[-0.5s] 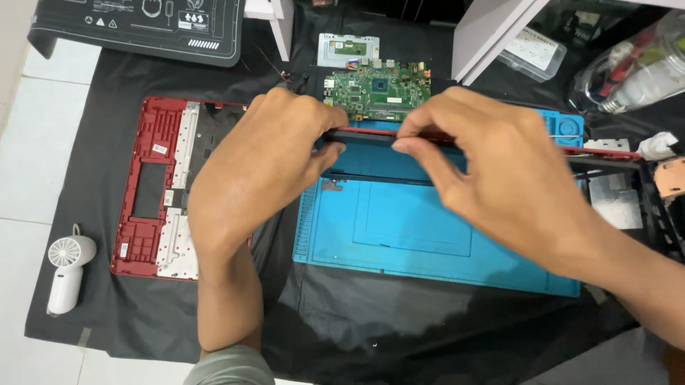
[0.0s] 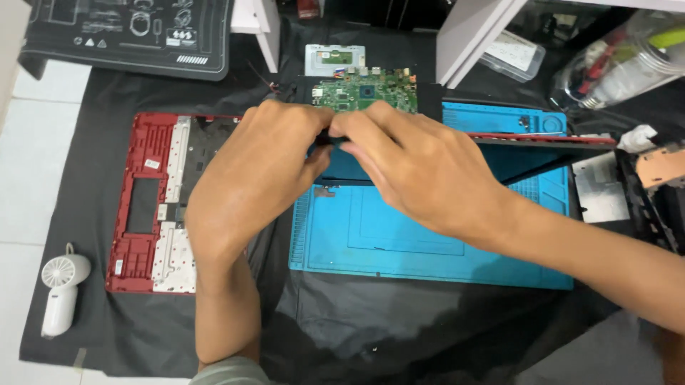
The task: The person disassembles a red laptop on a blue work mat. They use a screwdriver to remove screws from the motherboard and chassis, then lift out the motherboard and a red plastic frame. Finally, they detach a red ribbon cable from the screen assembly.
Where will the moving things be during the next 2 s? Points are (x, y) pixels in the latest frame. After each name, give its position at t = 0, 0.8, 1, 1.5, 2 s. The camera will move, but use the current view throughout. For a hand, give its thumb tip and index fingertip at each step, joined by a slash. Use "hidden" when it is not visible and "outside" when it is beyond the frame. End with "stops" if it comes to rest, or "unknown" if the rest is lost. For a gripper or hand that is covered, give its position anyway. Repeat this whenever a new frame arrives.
red laptop screen assembly: (412, 160) (458, 161) (470, 168) (489, 179) (459, 182)
left hand: (327, 153)/(331, 128) (433, 171)/(425, 152) (451, 170)/(441, 146) (496, 185)/(497, 163) (502, 178)/(494, 160)
right hand: (358, 150)/(350, 127) (532, 266)/(540, 247) (540, 325)/(543, 313) outside outside

